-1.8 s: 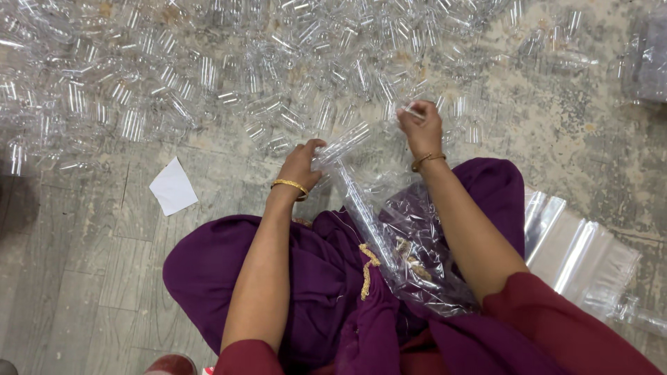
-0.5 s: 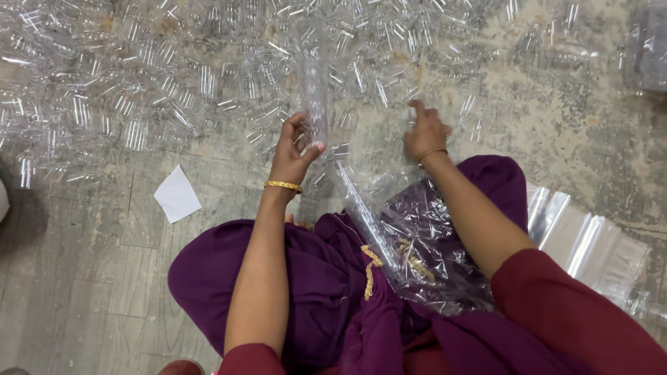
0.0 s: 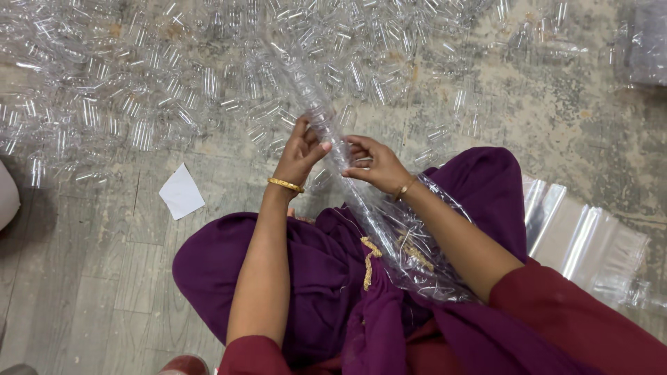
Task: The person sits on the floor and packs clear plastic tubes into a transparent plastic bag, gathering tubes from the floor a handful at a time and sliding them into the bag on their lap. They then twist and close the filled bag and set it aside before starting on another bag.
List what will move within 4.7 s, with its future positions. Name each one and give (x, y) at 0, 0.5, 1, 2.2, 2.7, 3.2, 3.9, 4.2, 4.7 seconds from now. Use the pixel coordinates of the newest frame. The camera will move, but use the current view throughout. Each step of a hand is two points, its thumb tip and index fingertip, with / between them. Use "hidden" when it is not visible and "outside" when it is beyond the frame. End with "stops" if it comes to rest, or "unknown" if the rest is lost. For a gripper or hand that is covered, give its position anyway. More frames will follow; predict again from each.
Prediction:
transparent plastic bag: (409, 234) (424, 233) (441, 184) (425, 226) stops
row of clear plastic tubes: (311, 104) (431, 85) (628, 163) (383, 205) (383, 205) (383, 205) hidden hidden hidden
row of clear plastic tubes: hidden hidden hidden hidden hidden hidden (332, 150) (335, 149) (352, 155)
left hand: (328, 146)/(318, 115) (412, 201)/(426, 188) (501, 204)/(505, 186) (316, 174)/(322, 150) (305, 184)/(304, 163) (323, 161)/(306, 143) (347, 153)/(331, 126) (344, 155)/(329, 130) (363, 167)/(354, 132)
right hand: (345, 173)/(345, 142) (433, 149)/(449, 116) (566, 227)/(605, 205) (563, 180)/(568, 165) (373, 194)/(371, 192) (420, 143)/(426, 128) (428, 140)/(434, 113) (430, 139)/(428, 123) (382, 129)/(377, 124)

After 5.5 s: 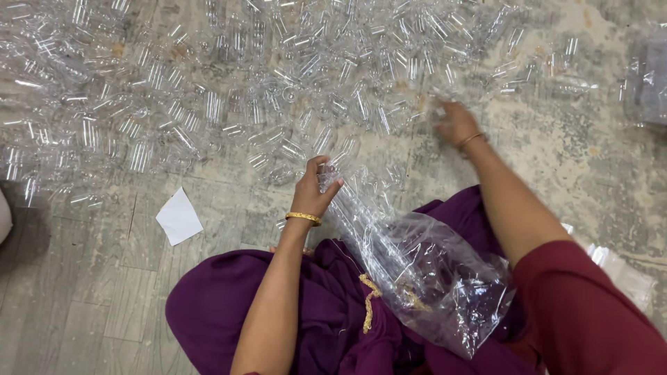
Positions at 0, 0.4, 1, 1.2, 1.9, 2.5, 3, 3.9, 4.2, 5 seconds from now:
transparent plastic bag: (425, 266) (425, 266) (425, 266) (425, 266) (425, 266) (425, 266) (425, 266) (425, 266) (379, 279) (387, 247)
row of clear plastic tubes: (331, 173) (358, 173) (332, 184) (321, 196) (314, 210) (322, 201) (328, 185) (306, 175) (317, 168) (332, 173)
left hand: (343, 181)/(325, 158) (361, 190)/(347, 166) (340, 200)/(328, 171) (330, 210)/(316, 180) (318, 227)/(306, 198) (331, 216)/(316, 186) (331, 196)/(321, 166) (315, 185)/(299, 160) (323, 181)/(310, 156) (337, 193)/(328, 165)
right hand: (429, 124)/(429, 93) (379, 143)/(384, 139) (529, 114)/(530, 113) (589, 102)/(603, 100) (532, 61)/(547, 50) (421, 135)/(416, 101) (447, 117)/(454, 109) (397, 154)/(396, 139) (381, 282)/(378, 275) (343, 137)/(335, 129)

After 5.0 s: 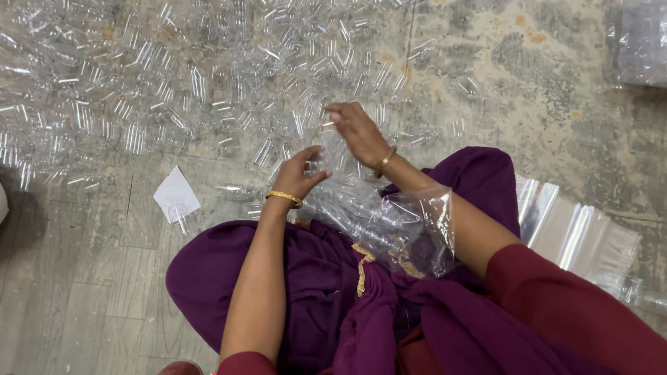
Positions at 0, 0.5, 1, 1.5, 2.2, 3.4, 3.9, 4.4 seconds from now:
row of clear plastic tubes: (325, 154) (311, 142) (321, 135) (327, 136) (315, 128) (327, 127) (328, 107) (258, 89)
left hand: (331, 173)/(321, 147) (306, 163)/(295, 138) (315, 162)/(303, 134) (304, 166)/(297, 140) (292, 168)/(286, 134) (289, 170)/(292, 141) (306, 162)/(298, 131) (308, 139)/(286, 113)
right hand: (334, 114)/(326, 108) (378, 142)/(374, 135) (363, 116)/(352, 109) (374, 102)/(365, 111) (348, 146)/(345, 135) (366, 141)/(373, 128) (381, 99)/(384, 78) (338, 169)/(330, 132)

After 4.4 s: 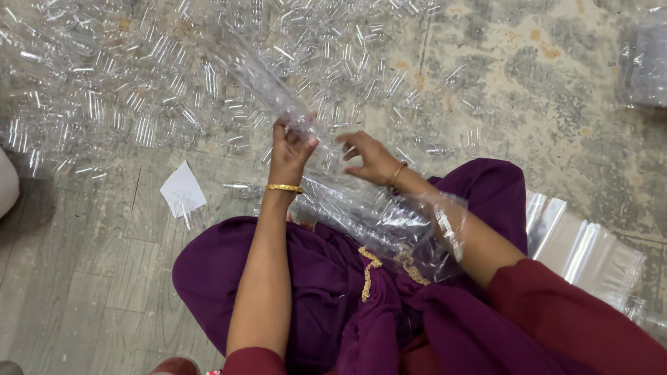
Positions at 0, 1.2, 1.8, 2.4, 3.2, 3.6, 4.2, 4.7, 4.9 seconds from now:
transparent plastic bag: (380, 219) (364, 206) (390, 218) (439, 218) (431, 236) (426, 241) (390, 247) (384, 247) (382, 255)
row of clear plastic tubes: (269, 89) (482, 114) (499, 186) (452, 199) (390, 201) hidden hidden hidden hidden
left hand: (317, 141)/(296, 114) (412, 192)/(428, 172) (414, 215)/(423, 197) (521, 275)/(551, 250) (513, 293)/(530, 271) (453, 285)/(446, 270) (290, 184)/(268, 177) (281, 164)/(228, 143) (301, 145)/(271, 106)
right hand: (344, 172)/(338, 134) (502, 167)/(518, 137) (540, 219)/(550, 192) (529, 267)/(542, 245) (438, 257)/(441, 234) (533, 264)/(524, 261) (351, 188)/(353, 156) (359, 205)/(360, 177) (361, 213)/(360, 189)

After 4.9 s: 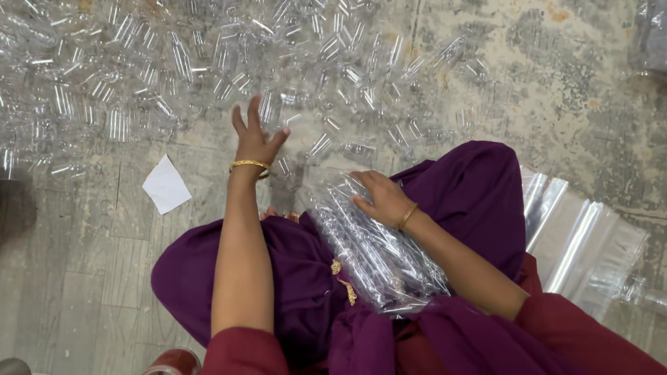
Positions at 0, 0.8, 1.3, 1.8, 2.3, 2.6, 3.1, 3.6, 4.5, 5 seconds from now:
transparent plastic bag: (373, 245) (372, 246) (364, 243) (367, 248) (363, 261) (366, 236) stops
row of clear plastic tubes: hidden (281, 133) (277, 145) (290, 148) (329, 153) (355, 187) (336, 158) (286, 131) (212, 155) (296, 148)
left hand: (290, 129)/(255, 88) (302, 134)/(283, 133) (293, 133)/(282, 143) (309, 137)/(296, 148) (337, 163)/(331, 142) (349, 202)/(349, 186) (345, 172)/(340, 137) (303, 124)/(279, 101) (226, 140)/(194, 125) (311, 149)/(295, 126)
right hand: (355, 197)/(354, 172) (363, 188)/(368, 188) (362, 188)/(361, 172) (348, 194)/(362, 189) (352, 223)/(350, 200) (370, 190)/(366, 186) (377, 135)/(389, 106) (380, 138)/(388, 116) (398, 152)/(405, 131) (408, 138)/(411, 122)

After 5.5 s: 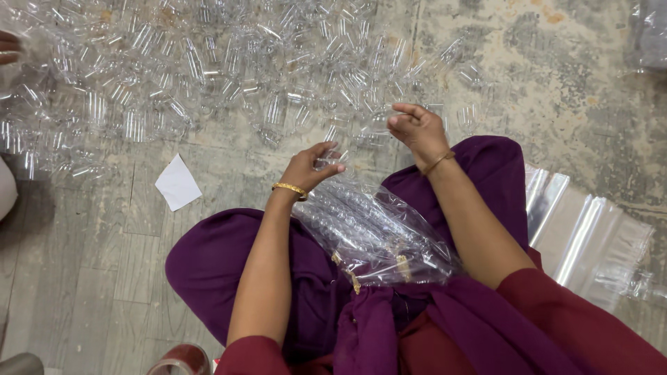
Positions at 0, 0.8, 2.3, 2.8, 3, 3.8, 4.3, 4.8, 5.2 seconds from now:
row of clear plastic tubes: (330, 159) (333, 147) (318, 139) (328, 140) (308, 133) (333, 135) (336, 131) (340, 130) (344, 130)
left hand: (342, 168)/(333, 143) (341, 167)/(328, 144) (300, 166)/(295, 138) (308, 167)/(306, 140) (295, 166)/(287, 138) (308, 168)/(304, 140) stops
right hand: (392, 122)/(393, 108) (397, 132)/(406, 110) (353, 133)/(353, 111) (357, 115)/(352, 101) (341, 110)/(337, 99) (389, 103)/(399, 90) (386, 107)/(392, 88) (379, 97)/(376, 95) (440, 109)/(442, 107)

